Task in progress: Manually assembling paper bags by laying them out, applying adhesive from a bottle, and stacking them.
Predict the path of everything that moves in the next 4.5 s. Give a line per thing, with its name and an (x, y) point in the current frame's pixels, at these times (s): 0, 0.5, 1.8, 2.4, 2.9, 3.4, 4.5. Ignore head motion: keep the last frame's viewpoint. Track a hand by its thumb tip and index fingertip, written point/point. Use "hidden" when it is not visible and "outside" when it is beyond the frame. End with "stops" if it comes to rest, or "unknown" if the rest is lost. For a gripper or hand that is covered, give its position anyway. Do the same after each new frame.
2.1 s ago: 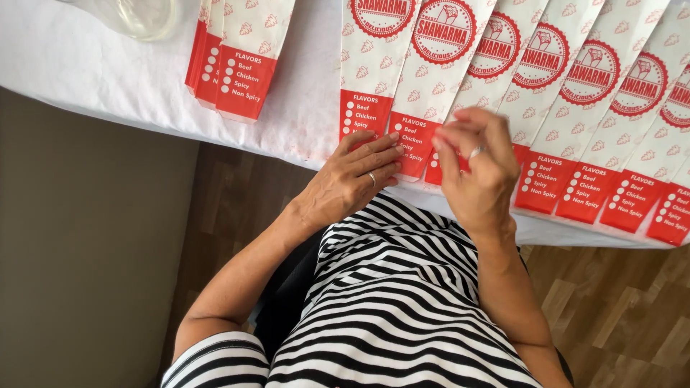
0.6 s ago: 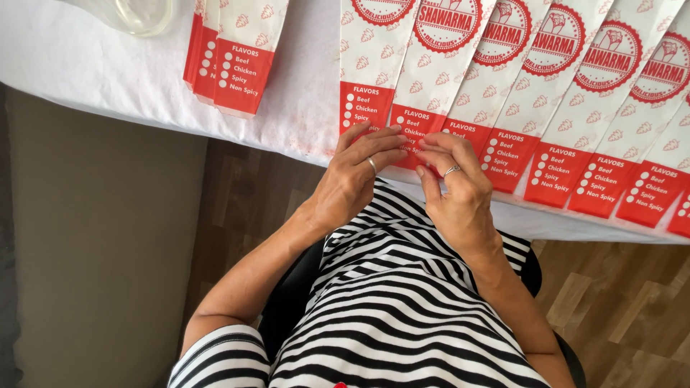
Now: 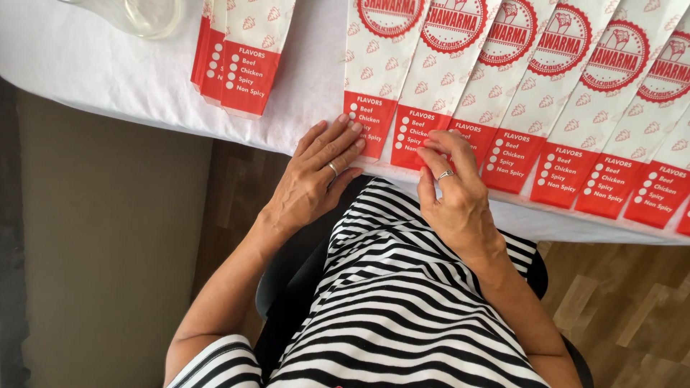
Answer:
red and white shawarma paper bag: (260, 29) (260, 29) (260, 29) (260, 29) (257, 13) (249, 9) (331, 47)
stack of red and white paper bags: (241, 39) (241, 39) (241, 39) (241, 39) (241, 39) (225, 17) (233, 37)
left hand: (364, 169)/(369, 140) (365, 166)/(371, 139) (362, 149)/(356, 148) (360, 146)/(358, 134) (269, 78)/(243, 60) (251, 75)/(254, 65) (310, 153)/(312, 136)
right hand: (427, 162)/(420, 149) (412, 162)/(397, 149) (369, 151)/(378, 154) (372, 152)/(380, 152) (376, 155)/(378, 147) (375, 156)/(376, 148) (326, 157)/(326, 140)

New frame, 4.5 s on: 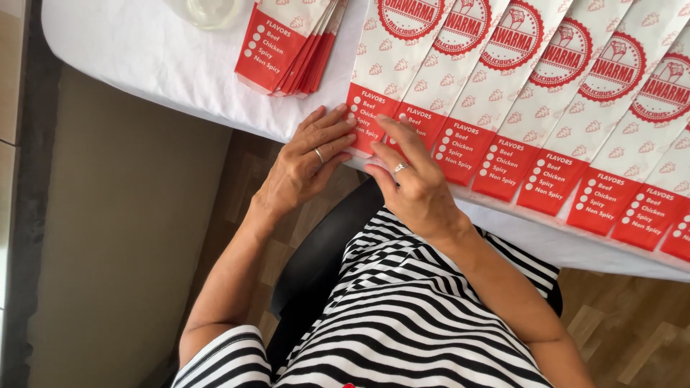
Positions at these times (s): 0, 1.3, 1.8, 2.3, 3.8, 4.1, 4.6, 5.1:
red and white shawarma paper bag: (296, 16) (296, 16) (293, 14) (321, 38) outside outside outside outside
stack of red and white paper bags: (296, 32) (296, 32) (296, 32) (296, 32) (296, 32) (296, 32) (289, 7) (290, 7)
left hand: (353, 155)/(358, 139) (328, 120)/(346, 123) (287, 55)/(281, 44) (323, 101)/(327, 87) (242, 28)/(251, 15) (187, 17)/outside (327, 28)/(293, 2) (351, 28)/outside
right hand: (368, 161)/(371, 144) (369, 146)/(373, 143) (370, 145)/(357, 132) (371, 147)/(359, 133) (307, 39)/(294, 31) outside unknown

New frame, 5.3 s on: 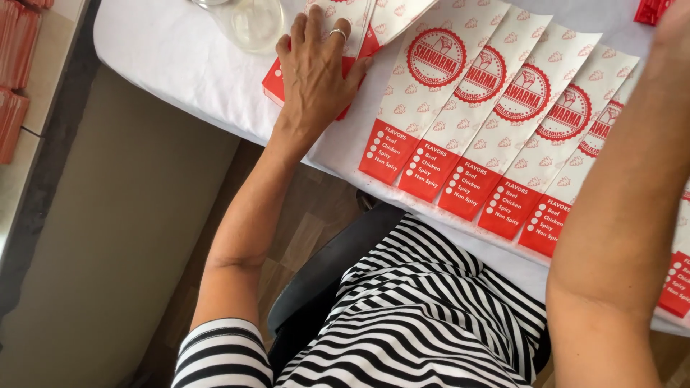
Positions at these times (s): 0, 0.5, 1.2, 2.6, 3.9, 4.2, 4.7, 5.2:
red and white shawarma paper bag: (401, 13) (401, 13) (379, 12) (352, 34) (388, 80) (390, 81) (399, 68) (385, 75)
stack of red and white paper bags: (329, 45) (323, 45) (335, 51) (318, 46) (310, 60) stops
left hand: (370, 57)/(341, 28) (360, 51)/(350, 17) outside/(345, 3) (339, 77)/(329, 42) (368, 131)/(369, 100) (371, 132)/(368, 100) (370, 134)/(365, 102) (362, 134)/(368, 109)
right hand: (494, 31)/(499, 28) (525, 62)/(532, 60) (577, 75)/(585, 76) unknown

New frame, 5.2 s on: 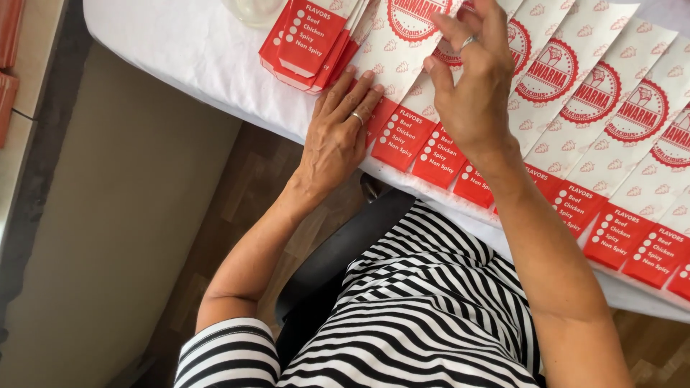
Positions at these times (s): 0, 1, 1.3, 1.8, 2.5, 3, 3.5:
red and white shawarma paper bag: (401, 48) (394, 46) (396, 52) (394, 55) (392, 58) (392, 59) (402, 55)
left hand: (372, 116)/(380, 87) (375, 109)/(368, 83) (356, 148)/(360, 128) (347, 151)/(353, 137) (347, 135)/(345, 132) (341, 131)/(342, 128) (347, 130)/(348, 119)
right hand: (427, 56)/(437, 15) (422, 71)/(424, 35) (368, 150)/(370, 130) (350, 153)/(358, 138) (357, 142)/(365, 146) (362, 143)/(366, 145) (367, 146)/(374, 141)

